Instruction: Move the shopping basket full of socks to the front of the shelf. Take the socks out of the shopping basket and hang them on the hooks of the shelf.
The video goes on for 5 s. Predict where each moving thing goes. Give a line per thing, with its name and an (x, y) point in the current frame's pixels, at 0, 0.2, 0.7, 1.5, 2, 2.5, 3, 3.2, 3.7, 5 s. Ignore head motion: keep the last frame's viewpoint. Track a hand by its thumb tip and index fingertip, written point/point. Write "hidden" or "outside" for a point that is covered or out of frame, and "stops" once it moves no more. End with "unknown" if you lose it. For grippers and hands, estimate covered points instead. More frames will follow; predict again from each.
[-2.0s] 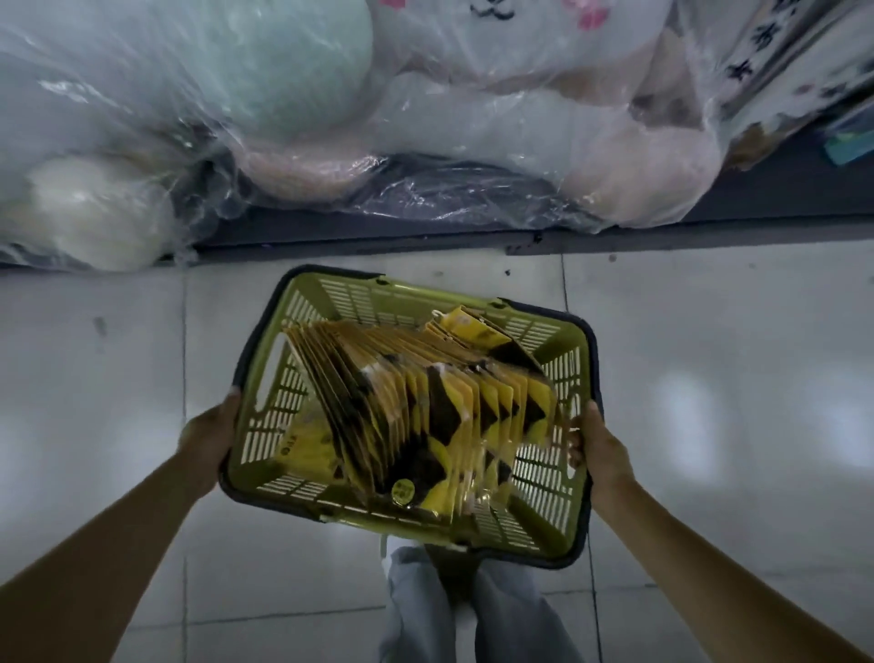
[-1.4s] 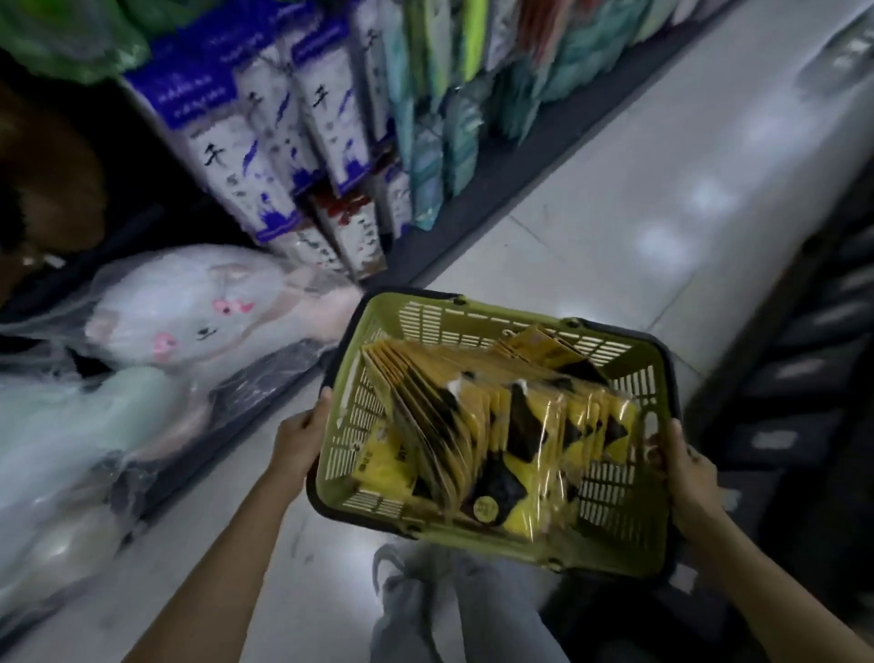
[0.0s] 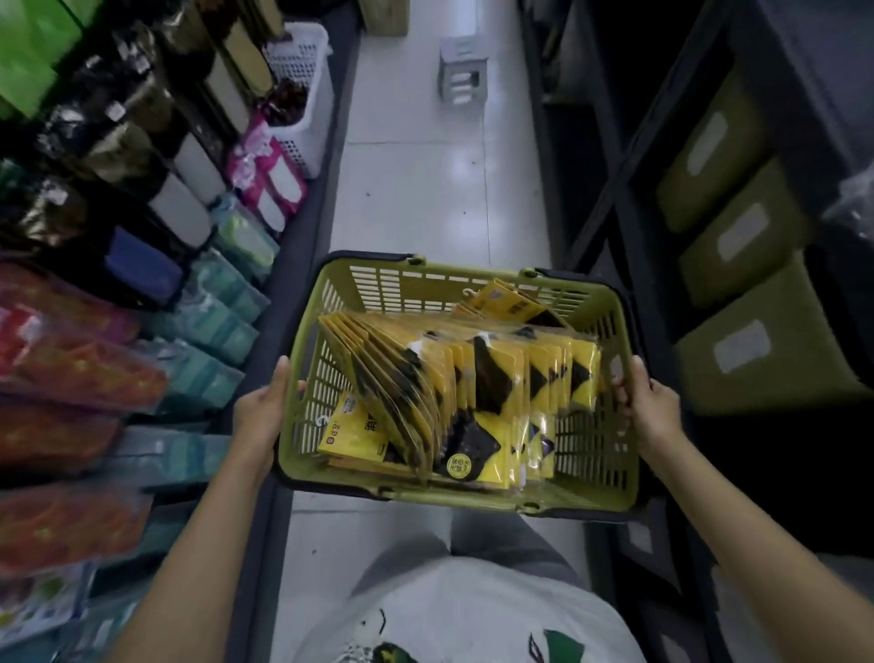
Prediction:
green shopping basket: (462, 385) (458, 264) (438, 58) outside outside outside outside outside outside (382, 46)
left hand: (286, 354)/(310, 383) (299, 240)/(322, 272) (317, 20)/(333, 55) outside outside outside outside outside outside (368, 49)/(359, 67)
right hand: (631, 358)/(613, 385) (606, 226)/(592, 250) (552, 37)/(539, 59) outside outside outside outside outside outside (376, 23)/(367, 36)

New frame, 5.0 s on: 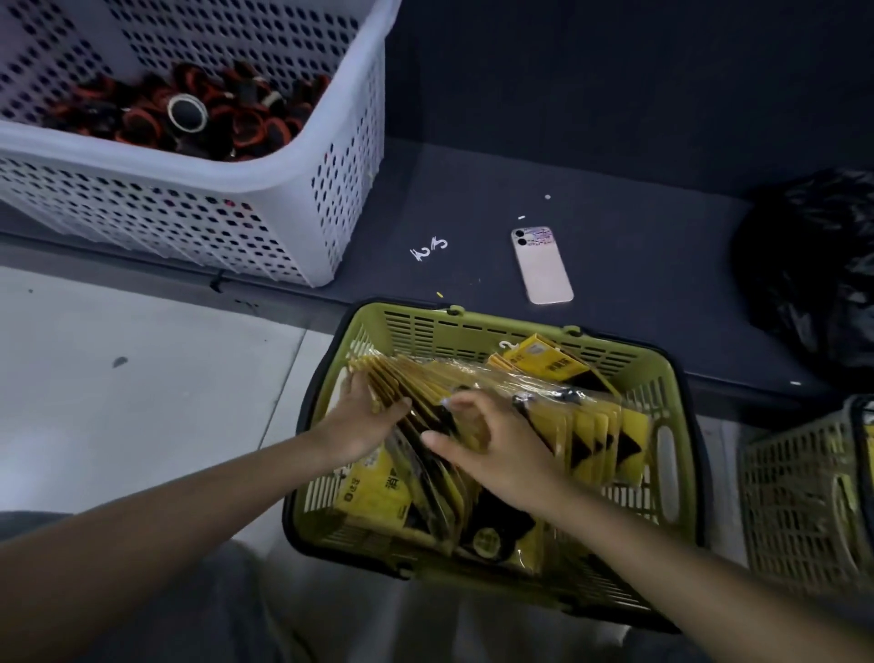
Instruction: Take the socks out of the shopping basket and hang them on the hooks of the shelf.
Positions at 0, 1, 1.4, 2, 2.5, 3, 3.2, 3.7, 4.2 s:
yellow pack of black socks: hidden hidden (409, 463) (486, 456) (469, 289) hidden outside outside outside
left hand: (413, 396)/(374, 359) (411, 448)/(412, 450) (424, 445)/(425, 460) (472, 433)/(484, 419) (407, 241)/(404, 177) unknown
right hand: (422, 435)/(437, 395) (445, 481)/(458, 435) (422, 488)/(448, 420) (566, 501)/(555, 439) (588, 222)/(594, 144) unknown

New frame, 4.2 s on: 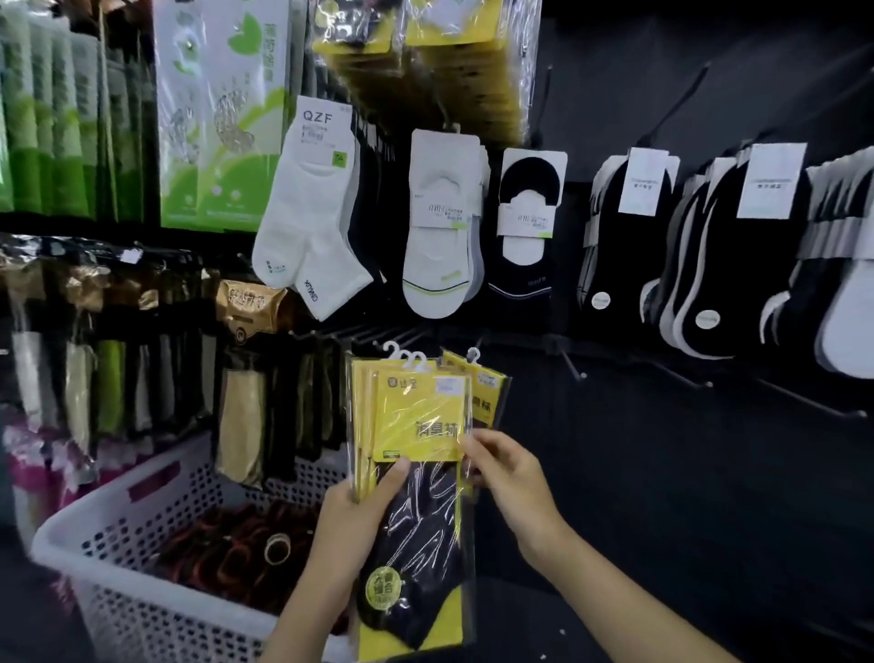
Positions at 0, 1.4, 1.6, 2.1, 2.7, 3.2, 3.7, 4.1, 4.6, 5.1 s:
yellow pack of black socks: (417, 509) (476, 456) (473, 444) hidden hidden hidden hidden hidden hidden hidden
yellow pack of black socks: hidden (376, 513) (404, 512) (478, 485) (471, 447) (482, 410) hidden hidden hidden hidden
yellow pack of black socks: hidden (323, 438) (338, 438) (357, 482) (349, 484) (433, 516) (480, 471) (470, 439) (476, 449) (476, 449)
left hand: (409, 463)/(402, 494) (351, 452)/(314, 515) (383, 462)/(359, 516) (348, 457)/(321, 516) (341, 453)/(342, 450) (429, 487)/(433, 487) (453, 445)/(433, 413) (452, 424)/(428, 396) outside/(483, 653) outside
right hand: (462, 439)/(457, 438) (512, 425)/(520, 434) (491, 417)/(470, 433) (501, 391)/(488, 394) (501, 410)/(514, 415) (464, 434)/(453, 435) (495, 401)/(489, 401) (489, 401)/(488, 409) (545, 648)/(542, 629) outside

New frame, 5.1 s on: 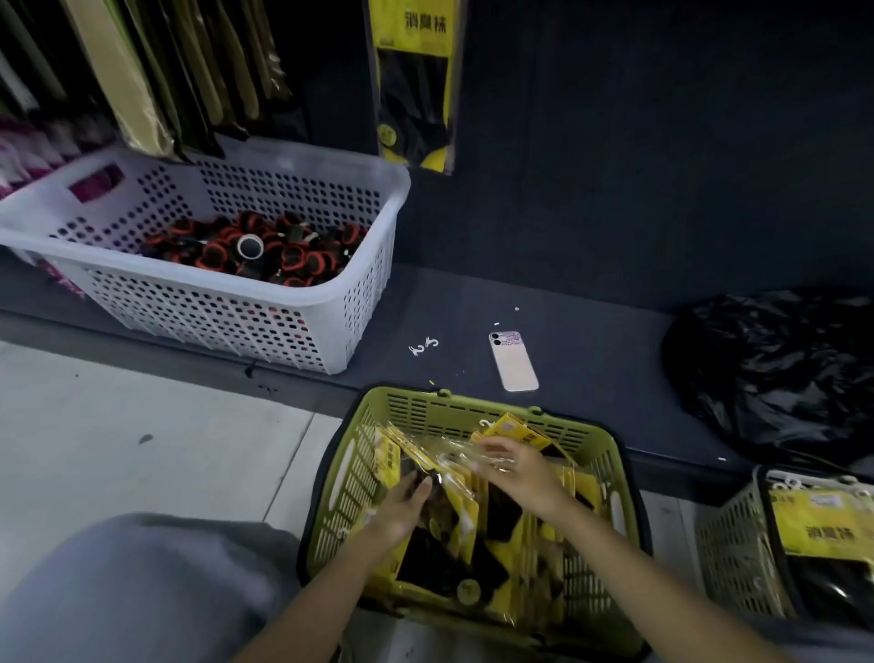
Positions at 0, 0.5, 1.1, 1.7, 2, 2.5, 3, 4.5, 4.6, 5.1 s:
yellow pack of black socks with red logo: hidden (428, 485) (469, 394) (412, 181) (384, 140) (407, 113) (398, 68) hidden hidden hidden
yellow pack of white socks with green logo: hidden hidden hidden hidden (303, 162) (220, 124) (267, 145) (408, 90) (396, 72) (396, 72)
yellow pack of white socks: hidden hidden hidden hidden hidden hidden hidden (252, 123) (272, 128) (382, 157)
left hand: (430, 477)/(418, 469) (427, 482)/(408, 474) (463, 385)/(481, 388) (405, 185)/(391, 165) (304, 72)/(330, 103) (142, 27)/(185, 61) (203, 44)/(250, 72) (221, 63)/(198, 125) (245, 69)/(236, 125) (257, 71)/(251, 135)
right hand: (467, 467)/(473, 447) (448, 480)/(453, 463) (540, 412)/(523, 398) (449, 124)/(464, 110) (419, 61)/(417, 68) (420, 34)/(417, 40) (428, 54)/(437, 62) (454, 54)/(465, 77) (422, 39)/(420, 67) (415, 29)/(404, 22)

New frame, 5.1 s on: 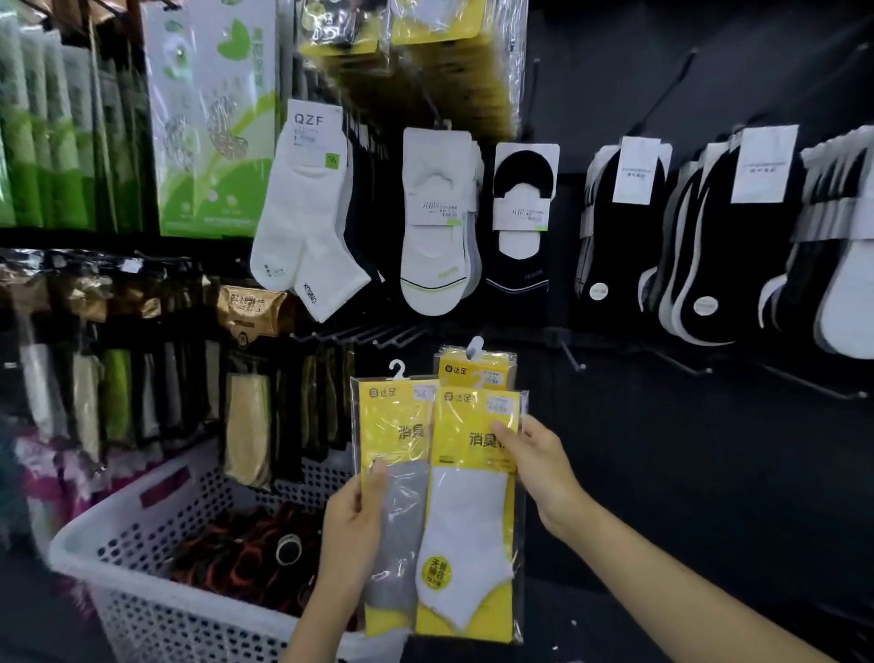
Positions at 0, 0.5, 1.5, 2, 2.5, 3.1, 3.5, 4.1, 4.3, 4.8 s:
yellow pack of white socks: (468, 514) (477, 463) (479, 358) hidden hidden hidden hidden hidden hidden hidden
yellow pack of gray socks: (393, 506) (356, 493) (483, 487) (473, 451) (477, 413) (474, 398) stops
left hand: (383, 462)/(368, 508) (335, 450)/(312, 502) (435, 442)/(429, 410) (451, 424)/(438, 394) (455, 387)/(445, 367) (499, 661)/(496, 641) outside outside outside outside
right hand: (494, 421)/(484, 416) (488, 391)/(482, 392) (502, 413)/(494, 423) (489, 399)/(482, 409) (492, 381)/(487, 396) outside/(570, 660) outside outside outside outside

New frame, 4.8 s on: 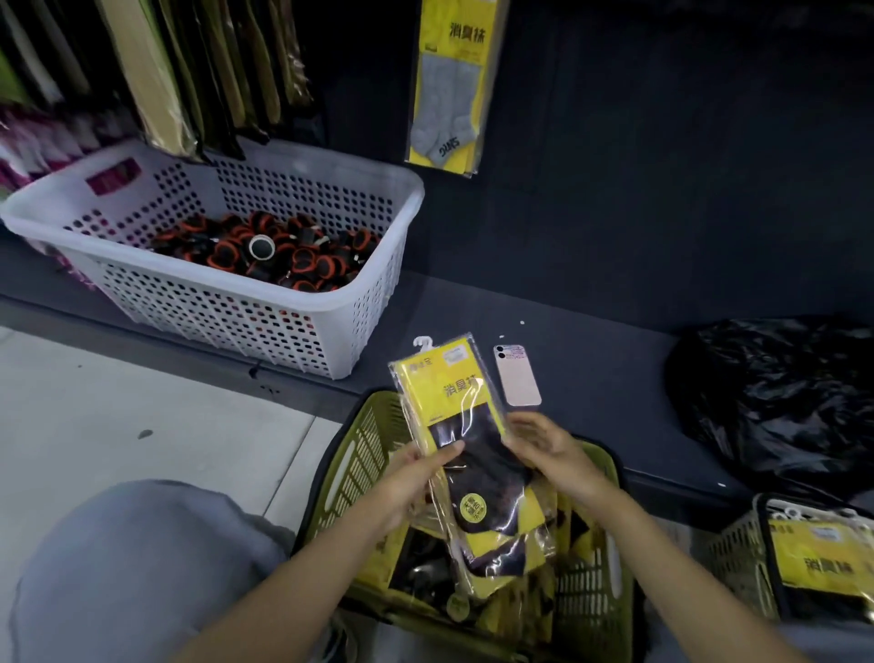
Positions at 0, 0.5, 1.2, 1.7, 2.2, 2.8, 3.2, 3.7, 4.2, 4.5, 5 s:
yellow pack of black socks with red logo: (468, 444) (473, 275) (453, 119) (441, 110) outside outside hidden hidden hidden hidden hidden
yellow pack of gray socks: hidden (389, 234) outside outside outside (422, 59) (402, 59) outside outside outside hidden
yellow pack of black socks with red logo: hidden hidden (284, 221) (296, 224) (362, 276) (271, 133) (271, 147) (358, 172) (436, 183) (446, 130) (431, 117)
yellow pack of white socks with green logo: hidden hidden hidden hidden hidden hidden hidden hidden (332, 150) (280, 129) (282, 147)
left hand: (466, 445)/(448, 449) (459, 283)/(446, 265) outside/(168, 85) outside/(186, 74) (366, 53)/(379, 83) outside/(189, 83) (211, 7)/(183, 90) (325, 35)/(345, 92) outside/(316, 88) outside/(208, 62) (237, 5)/(209, 81)
right hand: (500, 440)/(501, 418) (492, 218)/(504, 250) (478, 33)/(468, 76) (483, 65)/(484, 76) (409, 3)/(414, 31) (470, 29)/(465, 57) (457, 59)/(454, 63) (395, 70)/(402, 70) (468, 59)/(463, 50) (472, 5)/outside (463, 59)/(477, 82)

